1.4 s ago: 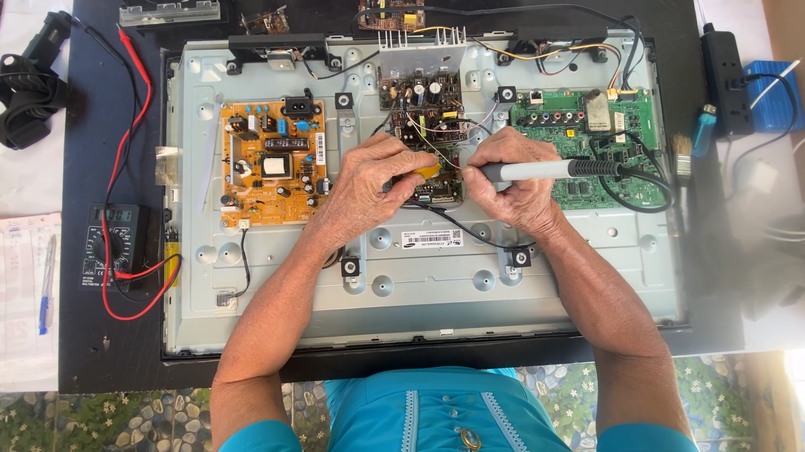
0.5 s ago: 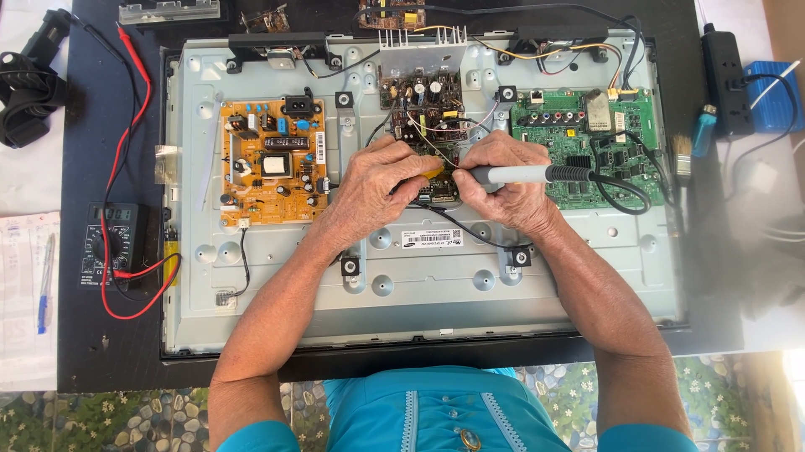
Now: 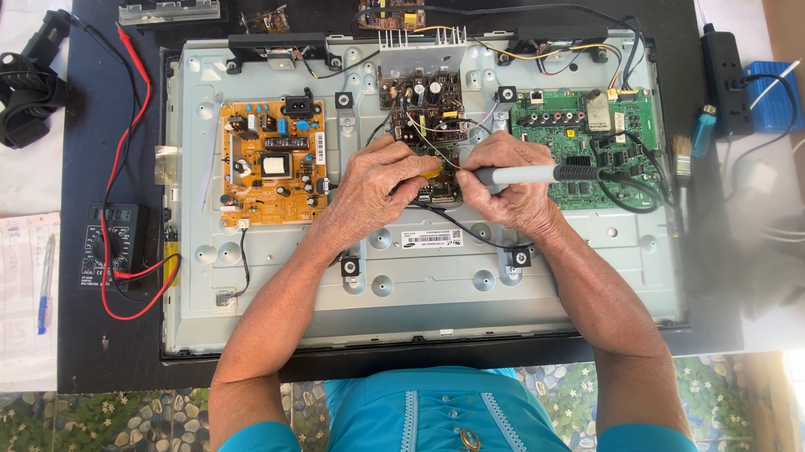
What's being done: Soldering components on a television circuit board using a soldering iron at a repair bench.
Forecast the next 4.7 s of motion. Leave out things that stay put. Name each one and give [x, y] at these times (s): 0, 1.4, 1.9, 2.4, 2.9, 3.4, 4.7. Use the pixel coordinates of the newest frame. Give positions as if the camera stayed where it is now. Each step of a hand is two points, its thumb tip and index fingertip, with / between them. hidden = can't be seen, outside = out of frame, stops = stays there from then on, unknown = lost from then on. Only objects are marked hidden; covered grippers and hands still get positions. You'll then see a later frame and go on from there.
white and grey soldering iron: [521, 175] [512, 182] [514, 182] [509, 182] [543, 169] outside outside
small yellow solder spool: [430, 171] [430, 171] [428, 171] [428, 170] [430, 169] [479, 159] [576, 109]
left hand: [427, 174]/[440, 168] [427, 174]/[437, 169] [424, 174]/[436, 169] [426, 172]/[437, 168] [426, 172]/[439, 165] [470, 180]/[479, 164] [571, 111]/[582, 86]
right hand: [458, 168]/[466, 170] [447, 174]/[457, 173] [449, 173]/[459, 172] [448, 170]/[457, 172] [471, 164]/[479, 167] [716, 114]/[710, 108] outside

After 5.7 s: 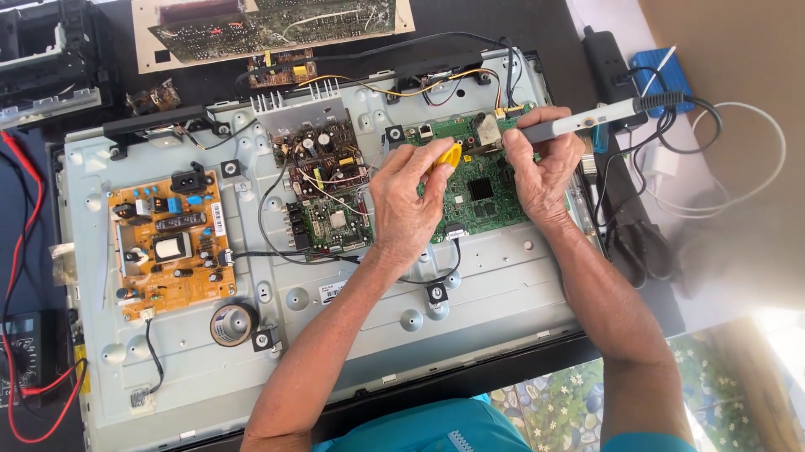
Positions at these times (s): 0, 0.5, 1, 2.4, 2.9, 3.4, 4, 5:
white and grey soldering iron: [584, 121] [586, 124] [592, 129] [568, 130] stops
right hand: [511, 128]/[524, 124] [513, 127]/[525, 126] [514, 129]/[526, 128] [499, 137]/[515, 134] stops

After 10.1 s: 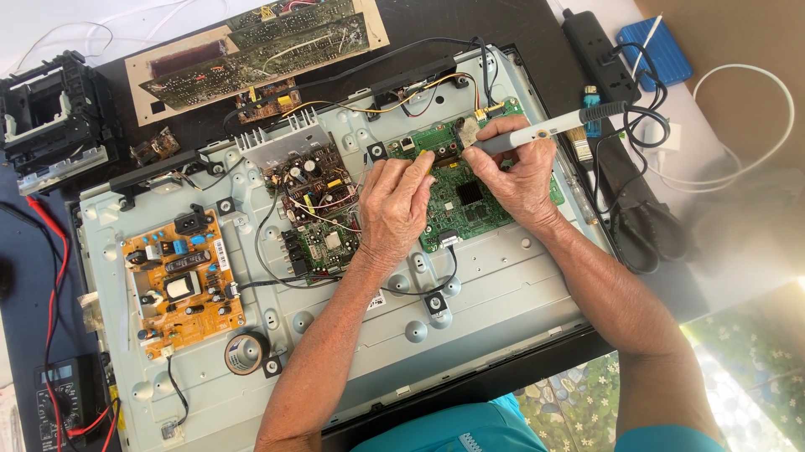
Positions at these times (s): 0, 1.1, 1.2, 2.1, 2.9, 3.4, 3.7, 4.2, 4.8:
white and grey soldering iron: [538, 131] [560, 137] [563, 138] [537, 134] [538, 134] [538, 134] [541, 134] stops
left hand: [429, 173]/[432, 151] [447, 174]/[449, 154] [449, 174]/[452, 155] [422, 177]/[423, 158] [423, 177]/[424, 159] [424, 178]/[426, 163] [424, 179]/[428, 164] [422, 177]/[427, 161] [422, 176]/[426, 157]
right hand: [470, 144]/[486, 135] [488, 149]/[503, 136] [488, 151]/[504, 139] [466, 150]/[483, 141] [467, 149]/[483, 141] [468, 152]/[483, 145] [471, 151]/[486, 145] stops

